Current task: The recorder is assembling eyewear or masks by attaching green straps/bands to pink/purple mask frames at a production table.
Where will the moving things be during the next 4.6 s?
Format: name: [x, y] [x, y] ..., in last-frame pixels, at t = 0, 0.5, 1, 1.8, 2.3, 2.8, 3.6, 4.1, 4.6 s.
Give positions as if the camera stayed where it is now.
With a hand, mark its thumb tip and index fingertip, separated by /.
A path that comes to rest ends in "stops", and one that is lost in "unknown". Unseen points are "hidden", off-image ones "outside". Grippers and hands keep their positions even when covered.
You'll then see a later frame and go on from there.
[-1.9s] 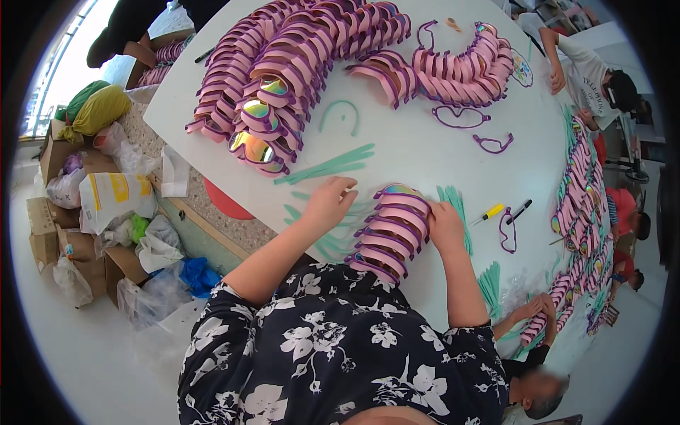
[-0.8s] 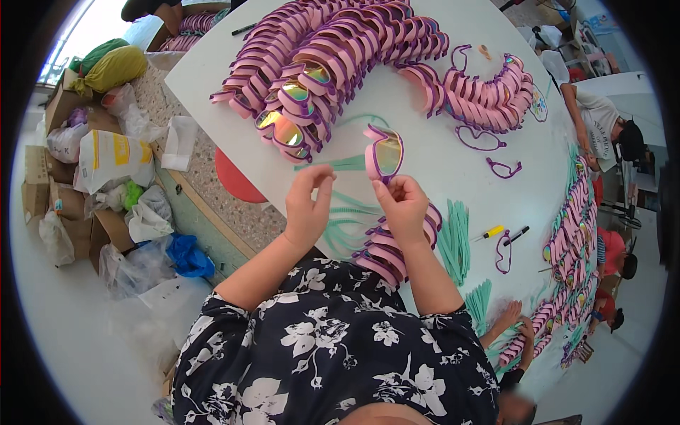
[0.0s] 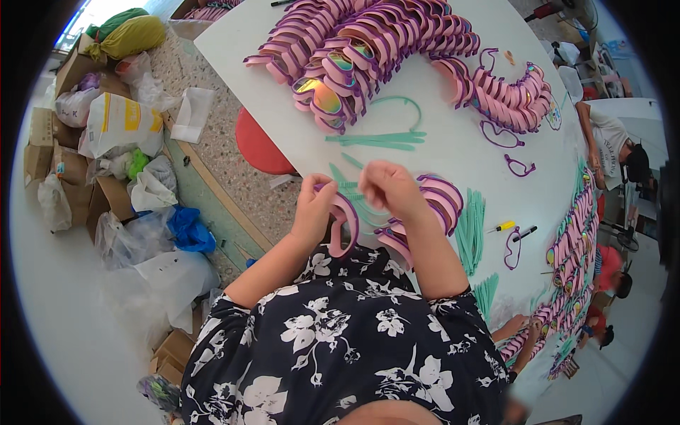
pink and purple goggles: [341, 223] [330, 228] [358, 244] [365, 205] [369, 202] [374, 210] [417, 289] [385, 290] [325, 289]
green strap: [377, 138] [377, 139] [364, 170] [375, 206] [374, 232] [372, 196] [422, 221] [458, 204] [417, 215]
left hand: [333, 186]/[332, 183] [332, 192]/[341, 196] [361, 229]/[364, 221] [358, 173]/[369, 175] [366, 185]/[374, 178] [367, 184]/[377, 180] [412, 256]/[412, 253] [389, 243]/[395, 246] [347, 259]/[352, 263]
right hand: [372, 166]/[369, 183] [418, 147]/[422, 142] [381, 195]/[375, 183] [384, 194]/[380, 192] [383, 189]/[381, 191] [382, 194]/[381, 200] [465, 200]/[457, 198] [495, 198]/[486, 191] [478, 195]/[468, 188]

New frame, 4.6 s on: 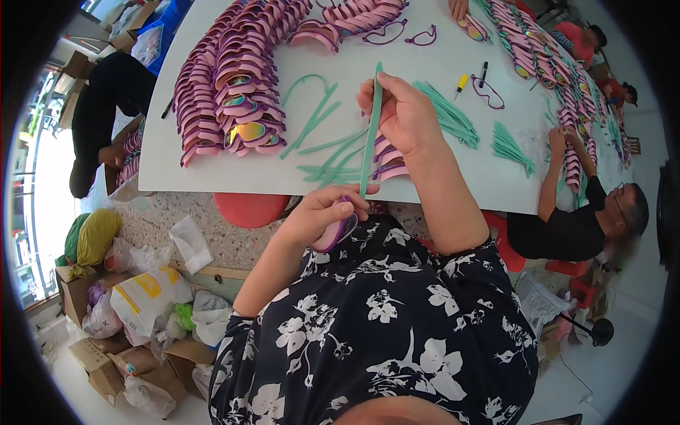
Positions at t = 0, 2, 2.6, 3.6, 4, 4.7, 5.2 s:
pink and purple goggles: [336, 227] [399, 204] [394, 206] [343, 213] [327, 220] [329, 218] [324, 222]
green strap: [371, 133] [417, 224] [411, 223] [395, 222] [384, 218] [386, 215] [382, 221]
left hand: [352, 206]/[364, 208] [405, 199]/[414, 195] [403, 200]/[413, 195] [389, 206]/[388, 196] [376, 205]/[371, 194] [372, 196]/[368, 187] [368, 205]/[363, 196]
right hand: [385, 74]/[375, 79] [421, 206]/[419, 208] [419, 207]/[417, 212] [396, 198]/[394, 201] [383, 194]/[381, 194] [377, 185]/[377, 188] [376, 195]/[377, 199]

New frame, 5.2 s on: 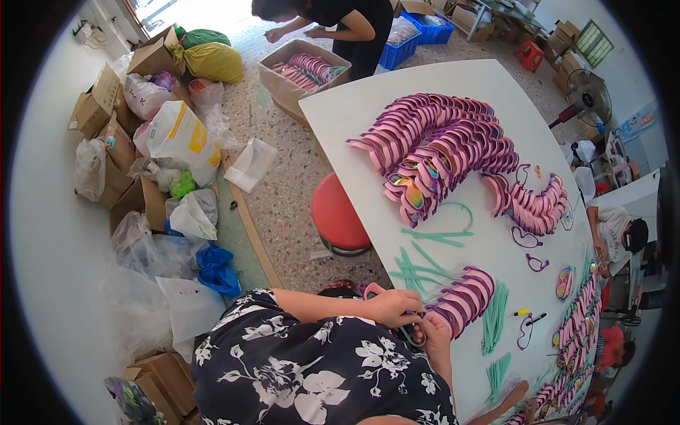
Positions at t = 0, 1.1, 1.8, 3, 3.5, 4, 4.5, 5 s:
pink and purple goggles: [382, 296] [383, 297] [381, 298] [360, 294] [340, 295] [318, 296] [367, 289] [391, 292]
green strap: [409, 336] [412, 335] [413, 333] [404, 330] [387, 327] [360, 325] [372, 309] [391, 314]
left hand: [416, 320]/[420, 312] [420, 321]/[424, 314] [419, 311]/[422, 303] [403, 312]/[405, 303] [384, 306]/[385, 298] [357, 301]/[358, 296] [372, 287]/[376, 278] [394, 288]/[400, 280]
right hand: [423, 319]/[421, 321] [424, 319]/[422, 319] [426, 311]/[423, 312] [411, 309]/[409, 311] [392, 305]/[388, 306] [368, 301]/[365, 304] [381, 289]/[379, 291] [405, 291]/[402, 293]

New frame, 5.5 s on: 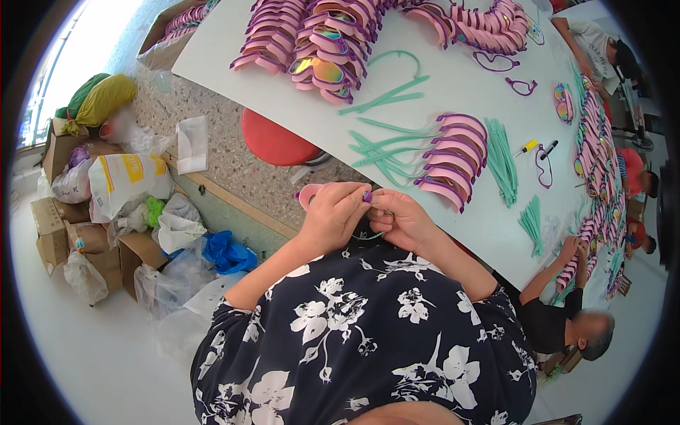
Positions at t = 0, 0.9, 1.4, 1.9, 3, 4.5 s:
pink and purple goggles: [324, 198] [355, 222] [357, 239] [371, 223] [365, 206] [337, 199]
green strap: [369, 234] hidden hidden hidden [370, 202] [346, 200]
left hand: [364, 204]/[366, 189] [365, 230]/[364, 179] [367, 246]/[374, 191] [385, 226]/[375, 206] [385, 219]/[368, 198] [356, 213]/[342, 187]
right hand: [375, 196]/[375, 201] [379, 206]/[370, 213] [380, 226]/[371, 228] [392, 204]/[396, 205] [391, 173]/[392, 192] [343, 156]/[340, 178]

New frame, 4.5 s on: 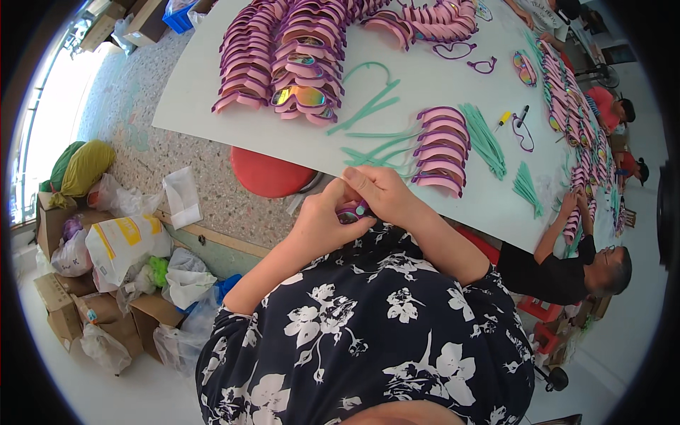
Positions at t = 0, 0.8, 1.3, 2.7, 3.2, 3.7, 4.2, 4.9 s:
pink and purple goggles: [352, 210] [386, 180] [401, 176] [394, 185] [403, 181] [401, 177] [392, 156] [436, 126]
green strap: [360, 209] [374, 161] [395, 181] [396, 176] [410, 176] [391, 180] [390, 151] [387, 157]
left hand: [372, 219]/[353, 198] [388, 192]/[366, 182] [401, 189]/[383, 175] [391, 210]/[379, 179] [392, 211]/[383, 180] [393, 201]/[376, 181] [389, 181]/[368, 152] [377, 119]/[377, 109]
right hand: [349, 170]/[348, 191] [362, 117]/[369, 128] [376, 147]/[376, 165] [388, 138]/[375, 156] [401, 136]/[389, 160] [379, 139]/[383, 141] [389, 131]/[390, 123] [421, 162]/[432, 132]

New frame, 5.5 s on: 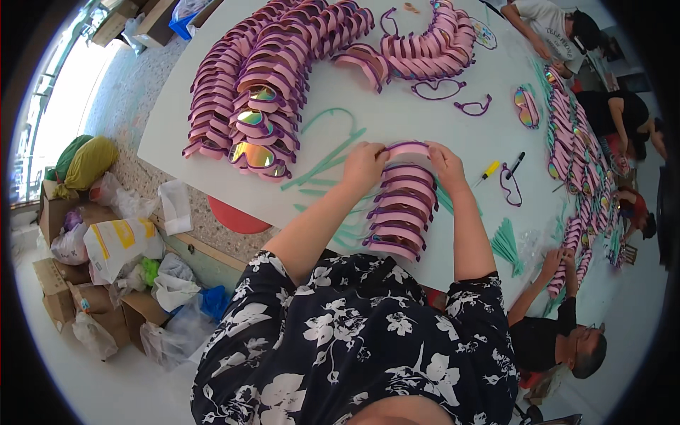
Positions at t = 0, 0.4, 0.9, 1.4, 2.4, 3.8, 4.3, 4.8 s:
pink and purple goggles: [360, 66] [360, 66] [355, 72] [320, 238] [279, 271] [291, 262] [275, 241] [266, 231]
green strap: [331, 155] [331, 155] [331, 155] [331, 155] [324, 160] [350, 190] [291, 224] [318, 256]
left hand: [384, 156]/[382, 150] [384, 162]/[383, 155] [366, 170]/[363, 159] [298, 175]/[336, 189] [266, 238]/[275, 236] [298, 233]/[314, 237] [275, 216]/[288, 208] [298, 230]/[298, 216]
right hand: [430, 151]/[427, 148] [407, 113]/[408, 107] [376, 85]/[382, 86] [354, 212]/[348, 203] [356, 143]/[356, 139] [379, 150]/[379, 144] [303, 223]/[302, 220] [308, 219]/[308, 224]

